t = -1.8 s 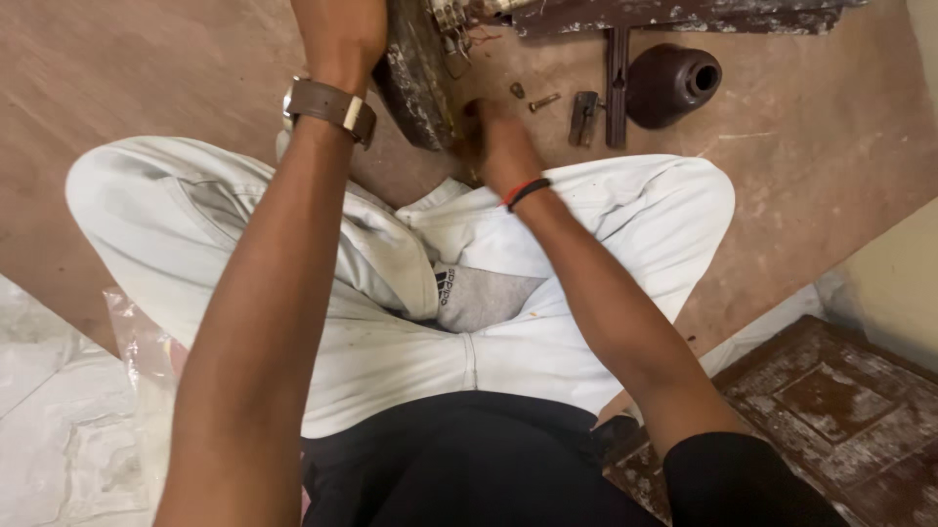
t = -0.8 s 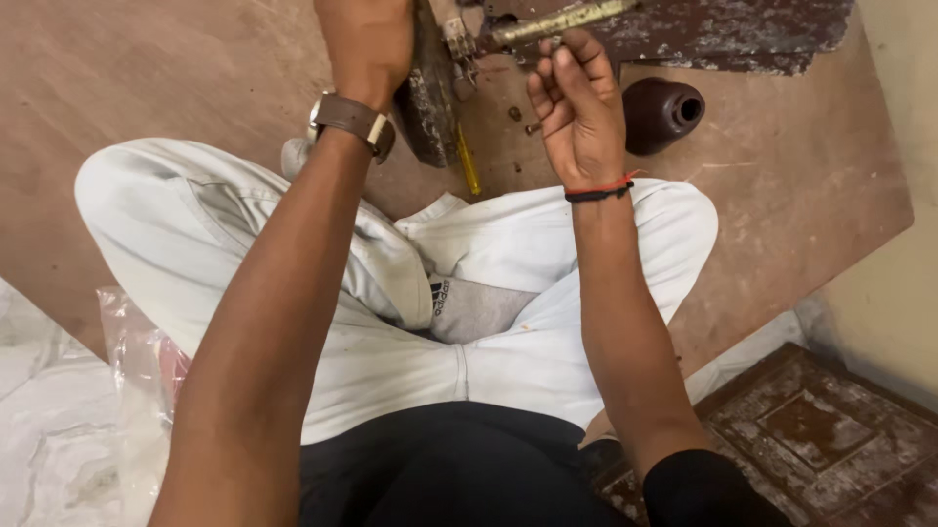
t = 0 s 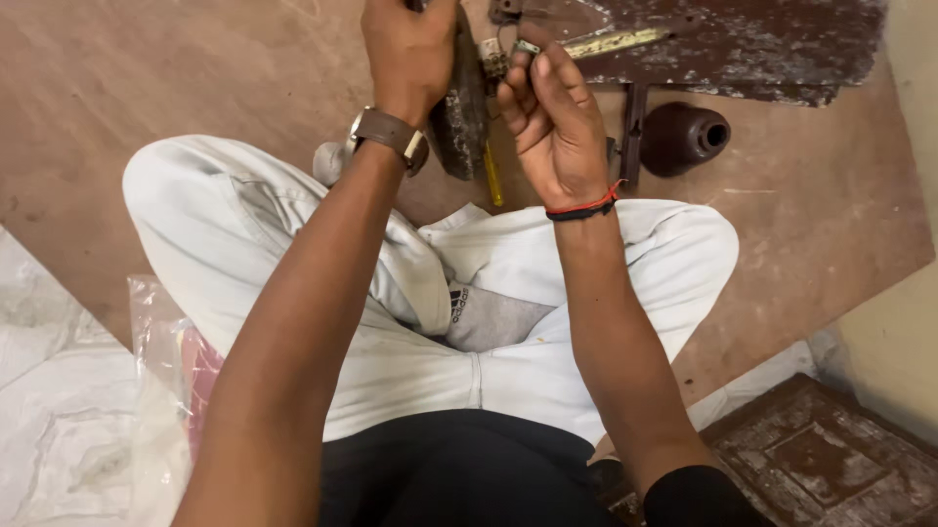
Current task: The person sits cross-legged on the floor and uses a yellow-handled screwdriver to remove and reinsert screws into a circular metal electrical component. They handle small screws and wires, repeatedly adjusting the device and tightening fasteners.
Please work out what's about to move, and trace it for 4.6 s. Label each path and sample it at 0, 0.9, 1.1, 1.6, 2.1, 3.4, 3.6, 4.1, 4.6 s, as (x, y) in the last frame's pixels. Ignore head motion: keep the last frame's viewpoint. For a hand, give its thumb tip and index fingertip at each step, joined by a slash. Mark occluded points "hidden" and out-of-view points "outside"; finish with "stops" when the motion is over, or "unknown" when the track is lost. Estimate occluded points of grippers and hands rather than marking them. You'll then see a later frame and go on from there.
round metal ceiling fan motor with shaft: (462, 94) (462, 94) (463, 91) (465, 93) (465, 98) (476, 87) (478, 88) (478, 92) (381, 91)
small metal wire connector: (528, 48) (561, 72) (554, 77) (555, 118) hidden (592, 186) (575, 128) (558, 145) (543, 155)
left hand: outside outside/(428, 19) outside/(430, 16) outside/(439, 13) outside/(439, 21) outside/(440, 10) outside (470, 3)/outside (282, 18)/(304, 14)
right hand: (549, 69)/(534, 30) (568, 84)/(549, 59) (564, 86)/(550, 60) (557, 119)/(553, 105) (538, 147)/(531, 138) (606, 197)/(604, 169) (584, 138)/(582, 123) (569, 144)/(563, 137) (548, 155)/(546, 144)

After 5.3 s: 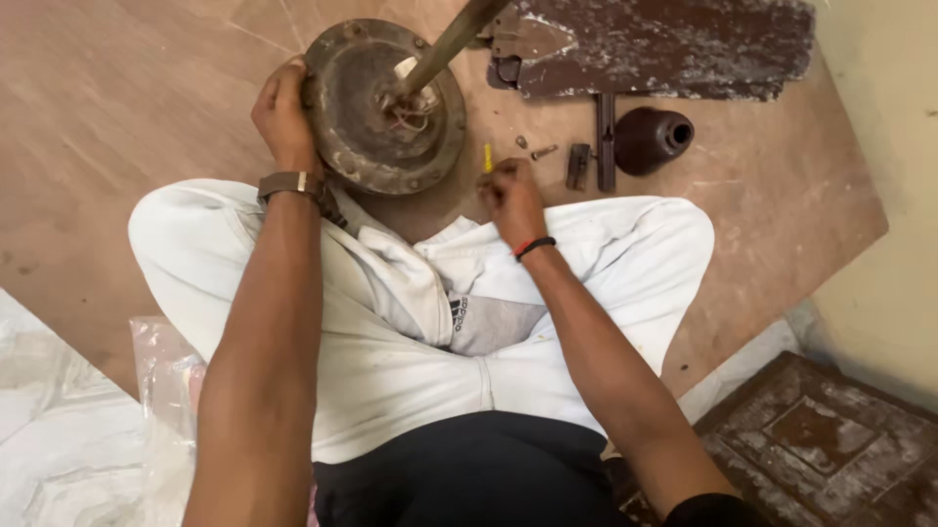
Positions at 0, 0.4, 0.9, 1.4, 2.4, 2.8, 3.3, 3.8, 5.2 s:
yellow-handled screwdriver: (488, 161) (544, 170) (530, 204) (508, 189) (526, 197) (539, 208) (530, 222) (528, 219) (540, 208)
small metal wire connector: hidden hidden (544, 222) (516, 202) (483, 185) (480, 187) (480, 189) (480, 193) (456, 174)
left hand: (295, 64)/(303, 57) (297, 63)/(304, 56) (384, 153)/(391, 151) (500, 220)/(502, 188) (473, 192)/(479, 175) (473, 195)/(474, 179) (472, 197)/(471, 181) (472, 198)/(474, 182) (455, 184)/(454, 167)
right hand: (488, 191)/(484, 183) (556, 182)/(552, 172) (551, 228)/(546, 212) (528, 207)/(518, 193) (553, 221)/(538, 199) (546, 224)/(520, 216) (531, 235)/(524, 209) (534, 230)/(524, 205) (540, 219)/(544, 192)

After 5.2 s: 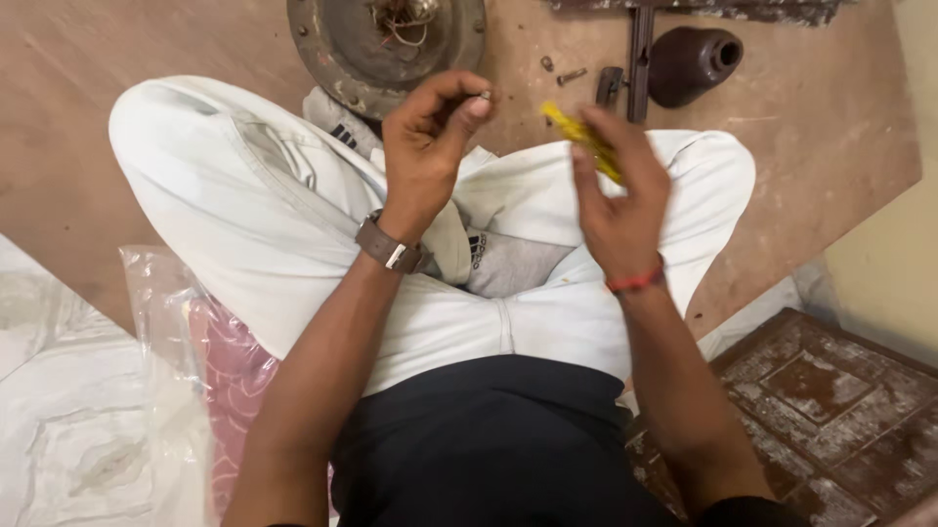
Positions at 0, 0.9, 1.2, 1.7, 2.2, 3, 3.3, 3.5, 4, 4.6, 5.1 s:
yellow-handled screwdriver: (579, 138) (496, 107) stops
small metal wire connector: (485, 95) (360, 44) (372, 55) (375, 56) (381, 54) (382, 53) (378, 50) (382, 49) stops
left hand: (483, 106)/(483, 87) (357, 51)/(350, 34) (364, 59)/(361, 42) (366, 57)/(363, 42) (369, 54)/(368, 39) (366, 56)/(370, 42) (366, 53)/(367, 39) (371, 50)/(371, 37) (377, 54)/(376, 38) (394, 46)/(387, 24) (390, 43)/(393, 35)
right hand: (579, 150)/(588, 118) (381, 54)/(379, 49) (421, 53)/(411, 44) (420, 45)/(407, 42) (414, 41)/(403, 41) (413, 46)/(400, 46) (426, 40)/(413, 44) (424, 40)/(411, 39) (408, 47)/(397, 46) (428, 41)/(412, 38) (423, 44)/(410, 38)

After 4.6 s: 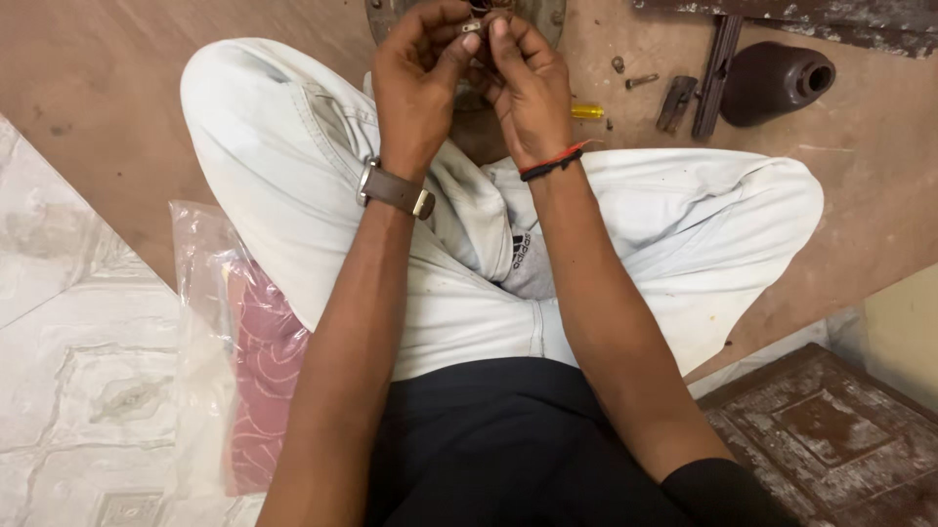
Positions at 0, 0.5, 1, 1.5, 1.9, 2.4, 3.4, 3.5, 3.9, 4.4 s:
small metal wire connector: (471, 26) (468, 31) (436, 13) (474, 29) (475, 26) (487, 28) (482, 34) (481, 38) (481, 43) (490, 35)
left hand: (473, 30)/(470, 6) (471, 26)/(474, 18) (436, 9)/(447, 9) (467, 26)/(489, 14) (466, 31)/(482, 13) (480, 30)/(483, 10) (475, 34)/(479, 23) (474, 35)/(479, 28) (473, 35)/(477, 36) (482, 36)/(480, 21)
right hand: (505, 28)/(489, 23) (501, 31)/(487, 22) (525, 19)/(509, 21) (518, 33)/(505, 34) (516, 37)/(506, 30) (526, 32)/(515, 21) (516, 36)/(506, 20) (512, 37)/(501, 27) (503, 37)/(491, 31) (513, 32)/(495, 34)

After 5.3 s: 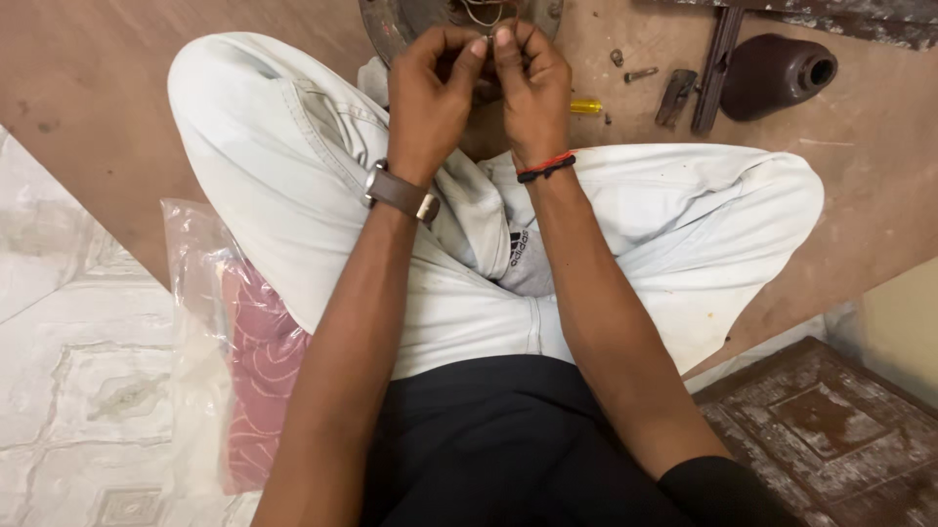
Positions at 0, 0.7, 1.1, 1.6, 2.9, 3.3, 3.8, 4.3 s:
round metal ceiling fan motor with shaft: (462, 12) (462, 12) (462, 12) (462, 12) (462, 12) (462, 12) (462, 12) (466, 51)
small metal wire connector: (487, 40) (486, 35) (484, 39) (483, 41) (504, 39) (539, 39) (591, 35) (630, 32)
left hand: (483, 36)/(487, 41) (482, 32)/(479, 31) (482, 39)/(480, 32) (483, 34)/(479, 31) (490, 39)/(507, 29) (486, 23)/(500, 16) (421, 4)/(438, 19) (446, 12)/(435, 9)
right hand: (506, 32)/(491, 37) (507, 32)/(490, 40) (508, 32)/(489, 41) (505, 32)/(489, 39) (513, 56)/(516, 18) (549, 51)/(552, 41) (579, 53)/(576, 39) (632, 38)/(650, 27)

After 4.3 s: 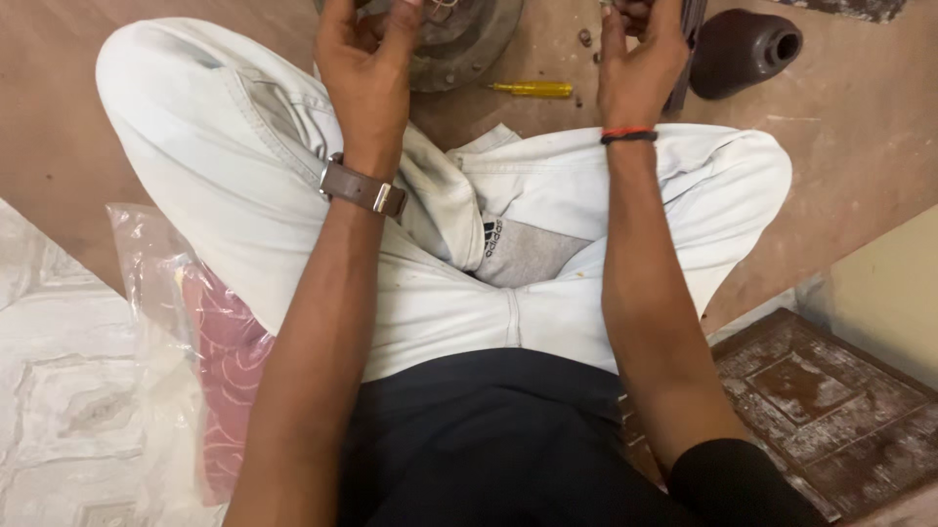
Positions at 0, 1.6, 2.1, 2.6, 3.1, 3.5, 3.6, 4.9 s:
round metal ceiling fan motor with shaft: (437, 23) outside outside outside outside outside outside outside
small metal wire connector: (605, 7) hidden hidden hidden outside outside outside outside
right hand: (608, 14)/(626, 2) outside outside outside outside outside outside outside

